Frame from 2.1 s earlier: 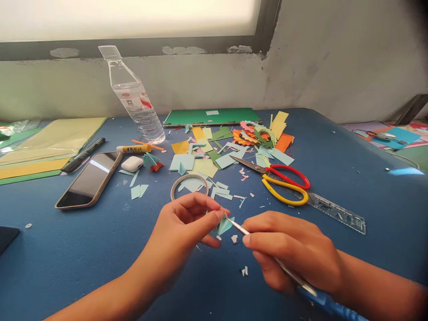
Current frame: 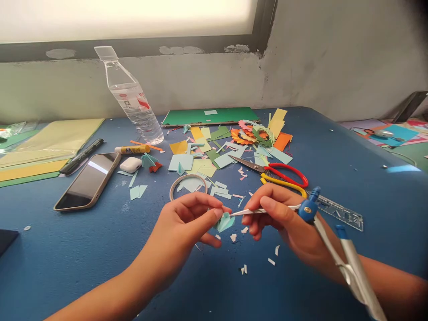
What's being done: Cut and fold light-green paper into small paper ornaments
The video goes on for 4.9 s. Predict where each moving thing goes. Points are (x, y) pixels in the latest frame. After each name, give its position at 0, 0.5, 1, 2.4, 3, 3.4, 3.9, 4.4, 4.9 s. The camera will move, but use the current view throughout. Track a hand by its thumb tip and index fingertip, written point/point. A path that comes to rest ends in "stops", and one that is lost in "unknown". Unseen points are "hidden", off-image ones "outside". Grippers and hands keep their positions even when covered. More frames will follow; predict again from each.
folded light-green paper ornament: (225, 222) (217, 207) (222, 212) (228, 230) (230, 229) (231, 238) (232, 239) (229, 222) (230, 224)
blue and silver drawing compass: (309, 212) (277, 198) (244, 199) stops
left hand: (226, 209)/(224, 209) (219, 196)/(218, 197) (227, 208)/(224, 203) (220, 231)/(233, 228) (226, 234)/(239, 232) (230, 237)/(236, 242) (226, 236)/(230, 241) (230, 225)/(231, 220) (236, 233)/(233, 226)
right hand: (259, 199)/(252, 215) (262, 185)/(251, 187) (245, 197)/(236, 196) (233, 231)/(231, 232) (239, 227)/(235, 231) (240, 238)/(233, 246) (242, 249)/(228, 247) (233, 231)/(231, 224) (236, 225)/(232, 224)

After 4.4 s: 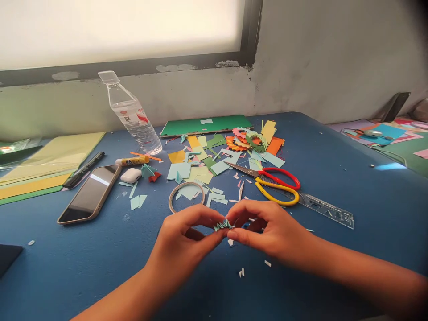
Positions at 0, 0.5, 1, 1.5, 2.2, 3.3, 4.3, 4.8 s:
folded light-green paper ornament: (223, 226) (224, 228) (227, 223) (229, 225) (230, 226) (232, 225) (225, 229) (228, 240)
left hand: (225, 229)/(225, 224) (230, 236)/(227, 229) (226, 235)/(224, 228) (221, 229)/(228, 219) (226, 234)/(235, 226) (225, 238)/(245, 220) (216, 229)/(231, 224) (217, 234)/(235, 233)
right hand: (227, 234)/(226, 228) (230, 229)/(226, 228) (231, 225)/(227, 221) (236, 242)/(230, 235) (236, 232)/(238, 236) (231, 217)/(232, 225) (234, 240)/(229, 233) (237, 244)/(230, 246)

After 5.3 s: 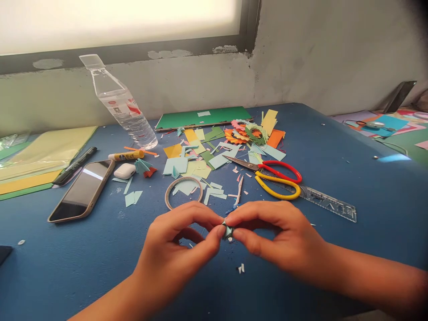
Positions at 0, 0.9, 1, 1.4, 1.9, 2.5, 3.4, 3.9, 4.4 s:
left hand: (219, 229)/(230, 229) (215, 230)/(228, 225) (215, 230)/(228, 223) (215, 232)/(230, 224) (216, 235)/(227, 240) (220, 232)/(225, 234) (224, 235)/(230, 228) (223, 230)/(229, 229) (225, 243)/(230, 243)
right hand: (234, 239)/(223, 231) (241, 234)/(231, 229) (241, 234)/(232, 227) (242, 233)/(235, 230) (241, 249)/(236, 243) (243, 238)/(239, 241) (244, 233)/(238, 232) (244, 233)/(239, 230) (244, 237)/(239, 245)

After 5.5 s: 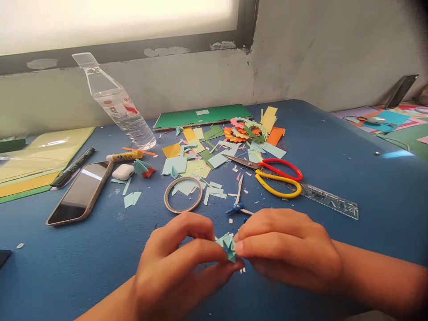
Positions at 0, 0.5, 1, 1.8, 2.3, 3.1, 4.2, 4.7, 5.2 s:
folded light-green paper ornament: (228, 247) (227, 249) (231, 244) (230, 227) (230, 227) (229, 224) (229, 227) (232, 234) (231, 230)
left hand: (236, 245)/(229, 262) (224, 251)/(229, 265) (214, 245)/(230, 257) (217, 229)/(232, 231) (216, 233)/(228, 228) (216, 230)/(226, 221) (219, 235)/(228, 228) (230, 242)/(231, 241) (227, 232)/(231, 225)
right hand: (249, 258)/(237, 258) (251, 257)/(238, 263) (252, 255)/(240, 260) (238, 237)/(236, 234) (238, 238)/(234, 236) (239, 233)/(235, 228) (238, 236)/(234, 236) (245, 245)/(235, 250) (242, 233)/(240, 239)

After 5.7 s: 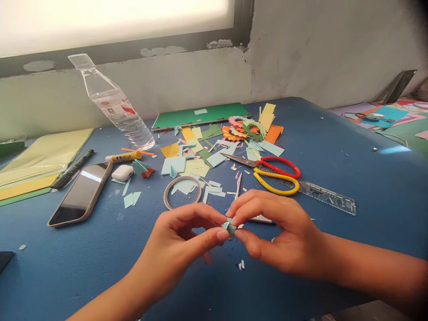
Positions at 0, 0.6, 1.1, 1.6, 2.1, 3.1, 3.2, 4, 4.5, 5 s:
folded light-green paper ornament: (229, 227) (229, 228) (226, 226) (228, 226) (226, 227) (226, 229) (226, 228) (224, 231) (218, 237) (218, 237)
roll of white tape: (183, 193) (183, 193) (183, 193) (183, 193) (183, 193) (183, 193) (183, 193) (183, 193) (173, 201) (202, 181)
scissors with red and yellow handles: (263, 169) (263, 169) (263, 169) (263, 169) (263, 169) (263, 169) (263, 169) (263, 169) (262, 169) (265, 149)
clear plastic ruler: (328, 197) (328, 197) (328, 197) (328, 197) (328, 197) (328, 197) (328, 197) (328, 197) (328, 197) (321, 209)
left hand: (227, 232)/(228, 227) (227, 230)/(225, 228) (225, 225)/(226, 224) (228, 227)/(225, 227) (218, 224)/(222, 222) (227, 232)/(225, 220) (227, 230)/(224, 220) (220, 228)/(225, 227) (177, 216)/(183, 215) (195, 203)/(200, 205)
right hand: (239, 230)/(237, 235) (234, 239)/(236, 235) (234, 234)/(233, 236) (238, 238)/(227, 244) (241, 234)/(231, 244) (234, 234)/(229, 231) (231, 232)/(230, 228) (261, 186)/(258, 186) (270, 179)/(278, 176) (270, 163)/(271, 151)

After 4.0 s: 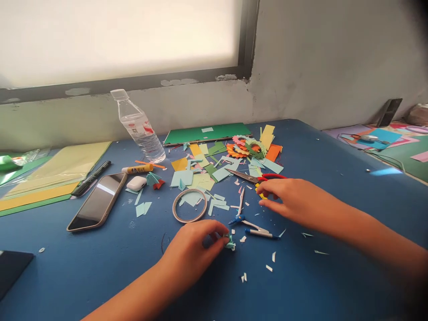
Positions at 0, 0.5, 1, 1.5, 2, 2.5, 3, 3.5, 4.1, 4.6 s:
roll of white tape: (190, 206) (189, 208) (215, 193) (224, 213) (214, 209) (209, 208) (212, 208) (213, 210) (195, 204) (195, 204)
scissors with red and yellow handles: (261, 182) (263, 184) (266, 167) (262, 194) (264, 191) (269, 188) (267, 196) (266, 198) (266, 191) (251, 216)
clear plastic ruler: (325, 214) (325, 214) (318, 224) (327, 233) (327, 233) (327, 233) (327, 233) (327, 233) (323, 236) (301, 205)
left hand: (226, 239)/(230, 238) (186, 226)/(192, 225) (205, 213)/(208, 215) (229, 234)/(218, 223) (219, 228)/(218, 192) (215, 217)/(209, 190) (219, 225)/(213, 190) (218, 224)/(214, 194) (201, 196)/(201, 189) (206, 200)/(190, 186)
right hand: (263, 200)/(260, 200) (271, 194)/(278, 191) (271, 180)/(271, 168) (242, 204)/(249, 198) (253, 204)/(260, 196) (263, 201)/(266, 186) (260, 211)/(262, 193) (259, 209)/(264, 197) (257, 204)/(265, 198) (239, 241)/(255, 216)

